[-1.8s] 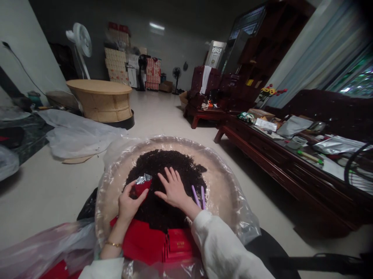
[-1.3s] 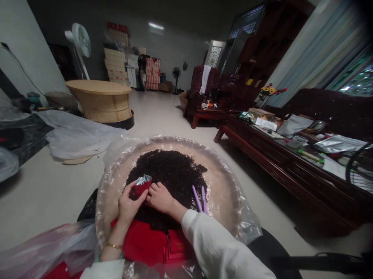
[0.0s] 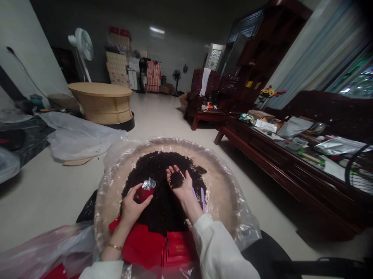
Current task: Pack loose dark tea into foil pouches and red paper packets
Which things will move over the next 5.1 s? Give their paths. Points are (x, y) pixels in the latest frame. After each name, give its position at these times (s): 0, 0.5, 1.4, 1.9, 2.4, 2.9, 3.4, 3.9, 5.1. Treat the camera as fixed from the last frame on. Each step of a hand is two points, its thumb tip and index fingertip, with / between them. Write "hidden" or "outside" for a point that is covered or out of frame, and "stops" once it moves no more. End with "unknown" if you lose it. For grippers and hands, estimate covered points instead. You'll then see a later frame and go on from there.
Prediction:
red foil-lined tea pouch: (146, 191) (153, 194) (148, 193) (148, 194) (144, 195) (142, 194) (140, 193) (134, 191) (145, 194)
left hand: (150, 195)/(143, 185) (156, 197)/(151, 187) (153, 194)/(146, 185) (153, 195)/(146, 186) (148, 196)/(144, 185) (146, 193)/(141, 184) (144, 193)/(139, 184) (136, 192)/(128, 186) (151, 195)/(144, 186)
right hand: (185, 169)/(174, 167) (183, 163)/(166, 162) (173, 170)/(169, 165) (182, 160)/(183, 157) (160, 153)/(163, 151) (151, 175)/(149, 172) (142, 182)/(139, 172) (130, 197)/(130, 195) (168, 202)/(168, 176)

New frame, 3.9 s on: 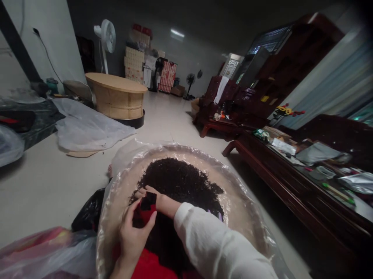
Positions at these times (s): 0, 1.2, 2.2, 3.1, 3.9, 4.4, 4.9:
red foil-lined tea pouch: (147, 209) (160, 214) (165, 220) (180, 225) (179, 236) (177, 235) (176, 234)
left hand: (150, 211)/(140, 201) (167, 216)/(159, 202) (168, 221)/(165, 206) (179, 236)/(175, 225) (187, 241)/(184, 228) (182, 240)/(181, 229) (180, 238)/(180, 226)
right hand: (138, 210)/(138, 208) (184, 226)/(186, 193) (175, 216)/(170, 207) (187, 214)/(187, 198) (194, 217)/(193, 218) (187, 235)/(183, 232) (198, 228)/(196, 208)

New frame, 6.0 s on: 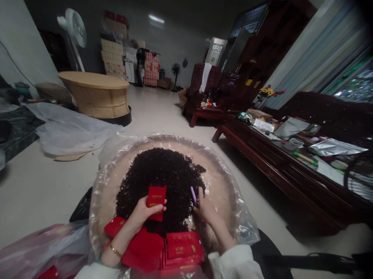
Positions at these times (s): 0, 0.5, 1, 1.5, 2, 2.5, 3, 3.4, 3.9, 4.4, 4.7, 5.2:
red foil-lined tea pouch: (156, 202) (159, 206) (159, 212) (159, 213) (159, 212) (156, 210) (156, 216) (156, 215) (156, 215) (156, 216) (156, 214) (157, 212)
purple handheld heat sealer: (198, 200) (188, 192) (170, 195) (171, 193) (170, 193) (174, 187) (168, 194) (169, 194) (169, 194) (169, 194) (172, 189) (195, 192)
left hand: (164, 205)/(162, 198) (166, 209)/(164, 202) (168, 213)/(165, 208) (162, 203)/(166, 203) (160, 198)/(166, 200) (159, 196)/(165, 200) (160, 198)/(166, 203) stops
right hand: (196, 207)/(200, 188) (187, 200)/(186, 184) (170, 203)/(167, 199) (170, 200)/(168, 198) (170, 199)/(167, 196) (175, 187)/(172, 195) (168, 198)/(167, 199) (169, 197)/(168, 197) (169, 197)/(169, 198) (170, 197)/(169, 198) (175, 192)/(173, 190) (195, 190)/(197, 189)

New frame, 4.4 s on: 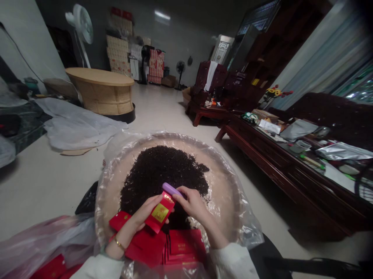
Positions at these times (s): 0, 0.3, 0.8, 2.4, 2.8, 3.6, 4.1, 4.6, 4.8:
purple handheld heat sealer: (174, 191) (176, 186) (199, 190) (202, 203) stops
red foil-lined tea pouch: (185, 242) (185, 242) (185, 242) (185, 242) (183, 246) (177, 227) (165, 202) stops
right hand: (174, 194)/(173, 195) (179, 189)/(177, 187) (198, 189)/(200, 188) (149, 196)/(141, 199) (179, 250)/(170, 236) (186, 220)/(176, 217) (177, 191)/(170, 183) (173, 195)/(169, 187) (171, 194)/(172, 196)

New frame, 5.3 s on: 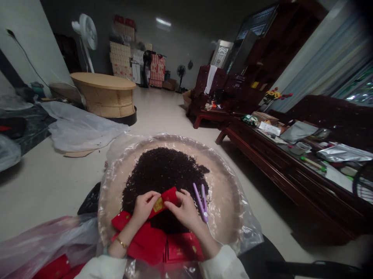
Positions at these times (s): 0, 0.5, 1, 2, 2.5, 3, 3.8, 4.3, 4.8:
red foil-lined tea pouch: (163, 202) (161, 203) (168, 203) (147, 187) (146, 186) (146, 187) (148, 188) (153, 191) (153, 192)
left hand: (160, 195)/(161, 199) (151, 189)/(153, 197) (164, 207)/(168, 188) (151, 189)/(144, 179) (150, 188)/(142, 179) (148, 189)/(141, 180) (152, 191)/(145, 181) (156, 194)/(151, 183) (156, 194)/(152, 183)
right hand: (166, 201)/(166, 203) (161, 204)/(156, 205) (170, 192)/(157, 199) (160, 206)/(167, 177) (149, 193)/(151, 183) (145, 194)/(148, 191) (180, 166)/(177, 171) (194, 166)/(180, 168) (193, 164)/(184, 177)

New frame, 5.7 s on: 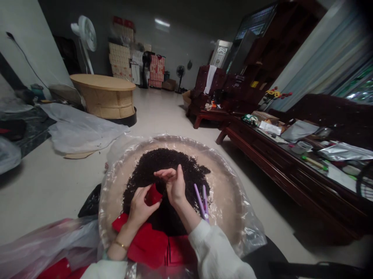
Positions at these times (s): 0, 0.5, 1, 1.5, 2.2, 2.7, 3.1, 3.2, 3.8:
red foil-lined tea pouch: (153, 195) (139, 188) (128, 187) (128, 186) (138, 189) (151, 193) stops
left hand: (158, 197)/(153, 185) (145, 187)/(136, 180) (134, 185)/(123, 179) (135, 185)/(123, 179) (144, 187)/(136, 178) (156, 195)/(153, 183) (157, 196)/(155, 184) (157, 196)/(155, 184) (155, 195)/(151, 183)
right hand: (180, 163)/(164, 177) (168, 182)/(167, 175) (146, 211)/(147, 183) (128, 215)/(134, 201) (151, 192)/(157, 190) (189, 167)/(180, 172) (184, 166)/(164, 164) (182, 166)/(161, 163) (153, 193)/(154, 191)

